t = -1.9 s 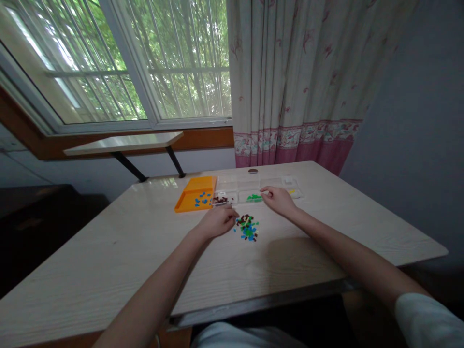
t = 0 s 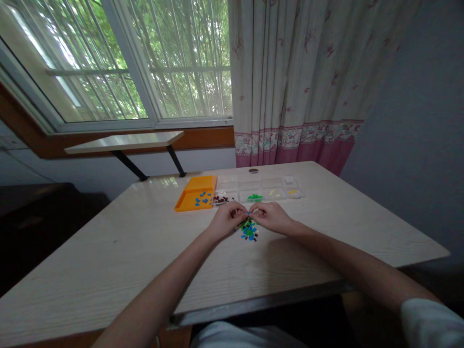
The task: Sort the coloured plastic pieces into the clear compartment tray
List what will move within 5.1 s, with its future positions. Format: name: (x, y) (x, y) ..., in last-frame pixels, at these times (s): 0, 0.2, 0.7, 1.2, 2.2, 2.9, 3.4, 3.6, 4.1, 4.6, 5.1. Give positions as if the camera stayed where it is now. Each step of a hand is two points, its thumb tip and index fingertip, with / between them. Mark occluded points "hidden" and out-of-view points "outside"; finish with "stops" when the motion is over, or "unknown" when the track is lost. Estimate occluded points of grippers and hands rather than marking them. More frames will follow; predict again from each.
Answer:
small blue plastic piece: (249, 214) (243, 205) (235, 198) (235, 197) (201, 194) hidden hidden hidden hidden hidden hidden
left hand: (247, 215)/(247, 214) (241, 206)/(241, 206) (233, 200)/(232, 199) (233, 200)/(233, 199) (202, 193)/(202, 193) (238, 213)/(240, 213) (237, 217)/(245, 213) (238, 220)/(249, 215) (247, 217)/(247, 215) stops
right hand: (251, 215)/(250, 214) (254, 216)/(252, 215) (261, 218)/(255, 219) (261, 218)/(255, 218) (258, 219)/(255, 218) (259, 218)/(252, 218) (259, 219)/(252, 219) (259, 219)/(253, 218) (251, 213)/(252, 216) stops

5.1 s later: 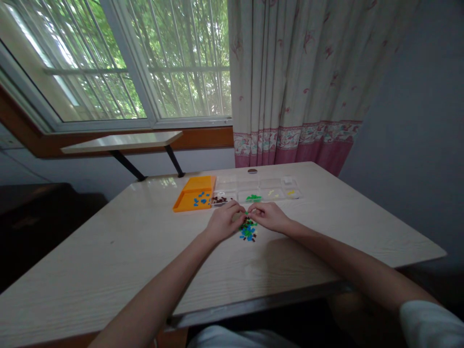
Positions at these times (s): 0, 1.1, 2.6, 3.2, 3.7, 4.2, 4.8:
small green plastic piece: (246, 214) (262, 194) hidden hidden hidden hidden hidden
small dark brown plastic piece: hidden hidden (246, 214) (234, 197) (236, 198) (232, 196) hidden
left hand: (245, 216)/(245, 214) (239, 217)/(243, 217) (245, 216)/(245, 215) (231, 202)/(231, 199) (232, 203)/(234, 200) (230, 201)/(230, 200) (232, 206)/(234, 205)
right hand: (250, 215)/(250, 215) (265, 196)/(263, 194) (249, 217)/(248, 214) (257, 226)/(254, 225) (258, 228)/(253, 225) (256, 229)/(254, 227) (262, 232)/(257, 231)

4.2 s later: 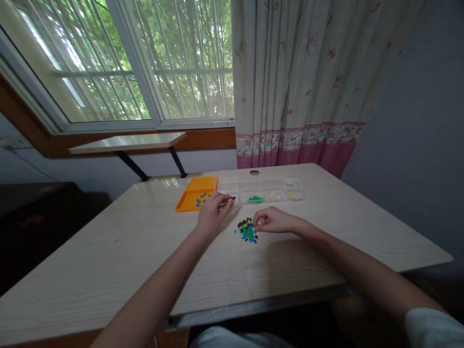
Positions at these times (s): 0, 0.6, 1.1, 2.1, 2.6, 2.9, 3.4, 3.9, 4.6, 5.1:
small blue plastic piece: hidden (258, 232) (251, 218) (235, 196) (236, 198) (237, 199) (201, 194) hidden hidden hidden
small blue plastic piece: hidden hidden hidden hidden hidden hidden (252, 230) (253, 214) (252, 217) (234, 197)
left hand: (232, 202)/(232, 201) (234, 207)/(236, 206) (250, 223)/(249, 220) (232, 200)/(232, 199) (234, 202)/(233, 200) (235, 203)/(234, 200) (201, 193)/(199, 194) (242, 214)/(243, 216) (249, 219)/(249, 219) (230, 202)/(231, 200)
right hand: (257, 230)/(255, 229) (264, 234)/(259, 232) (255, 219)/(253, 217) (253, 244)/(253, 239) (255, 240)/(253, 237) (256, 238)/(253, 234) (255, 232)/(252, 233) (253, 216)/(255, 219) (251, 216)/(253, 218) (255, 236)/(251, 234)

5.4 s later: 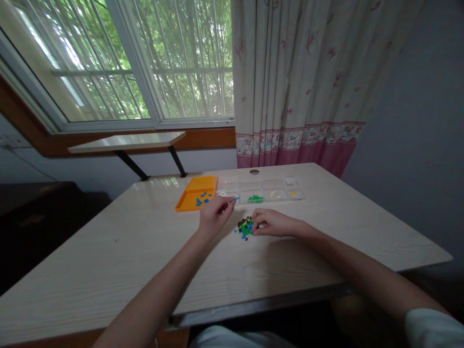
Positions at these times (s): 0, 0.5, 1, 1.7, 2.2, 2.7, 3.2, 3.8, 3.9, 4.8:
small blue plastic piece: (237, 198) (233, 197) (207, 196) hidden hidden hidden hidden hidden hidden hidden
small blue plastic piece: hidden (252, 227) (255, 212) (251, 216) (245, 211) (234, 196) (234, 197) (203, 194) (207, 197) hidden
small cream plastic piece: hidden hidden hidden hidden hidden hidden hidden (258, 221) (257, 219) (248, 212)
left hand: (232, 204)/(233, 203) (229, 201)/(230, 200) (208, 195)/(207, 194) (248, 218)/(250, 218) (242, 212)/(243, 214) (230, 200)/(230, 198) (230, 201)/(232, 199) (203, 194)/(200, 195) (207, 195)/(205, 195) (246, 214)/(247, 214)
right hand: (254, 235)/(253, 235) (252, 231)/(252, 231) (255, 212)/(259, 220) (252, 213)/(254, 220) (254, 224)/(255, 220) (263, 236)/(261, 230) (262, 235)/(262, 231) (258, 223)/(261, 226) (258, 222)/(261, 225) (252, 214)/(251, 214)

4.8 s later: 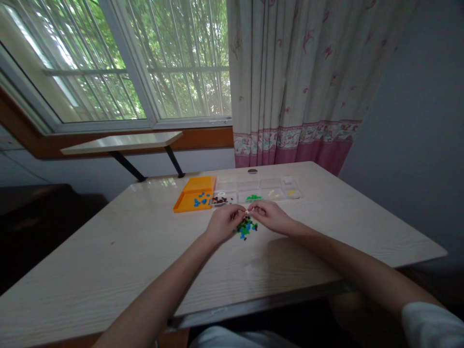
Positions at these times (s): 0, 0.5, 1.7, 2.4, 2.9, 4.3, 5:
small cream plastic piece: (246, 212) (246, 213) (262, 195) (271, 190) hidden hidden hidden
small dark brown plastic piece: hidden hidden hidden hidden (237, 220) (248, 212) (238, 199)
left hand: (244, 213)/(246, 213) (244, 215)/(245, 216) (239, 223)/(240, 223) (233, 217)/(239, 218) (232, 220)/(235, 221) (247, 213)/(246, 213) (236, 203)/(237, 201)
right hand: (250, 214)/(249, 213) (250, 215)/(249, 213) (265, 198)/(262, 196) (273, 191)/(271, 189) (270, 195)/(267, 194) (252, 214)/(250, 211) (256, 231)/(258, 230)

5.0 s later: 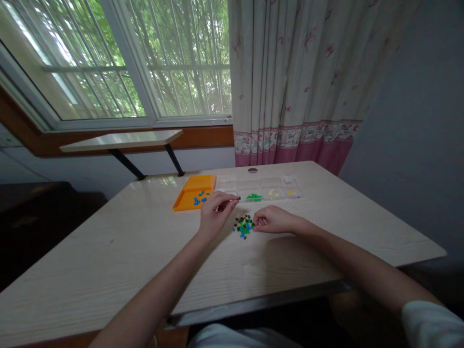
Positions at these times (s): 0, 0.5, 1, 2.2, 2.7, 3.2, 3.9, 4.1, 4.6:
small dark brown plastic piece: (239, 198) (233, 193) (223, 197) hidden hidden hidden hidden hidden hidden
small dark brown plastic piece: hidden (254, 224) (253, 213) (242, 203) (238, 199) (238, 199) (223, 193) hidden hidden
small dark brown plastic piece: hidden hidden hidden hidden hidden hidden (254, 225) (254, 223) (249, 210)
left hand: (236, 202)/(237, 200) (231, 197)/(232, 196) (222, 199)/(224, 197) (240, 207)/(242, 204) (236, 203)/(237, 201) (235, 202)/(236, 198) (221, 195)/(222, 193) (218, 196)/(217, 193) (248, 215)/(249, 211)
right hand: (255, 230)/(258, 229) (258, 228)/(255, 228) (256, 212)/(256, 216) (254, 220)/(251, 220) (255, 224)/(251, 224) (255, 228)/(252, 225) (257, 227)/(253, 225) (256, 225)/(253, 223) (251, 213)/(250, 210)

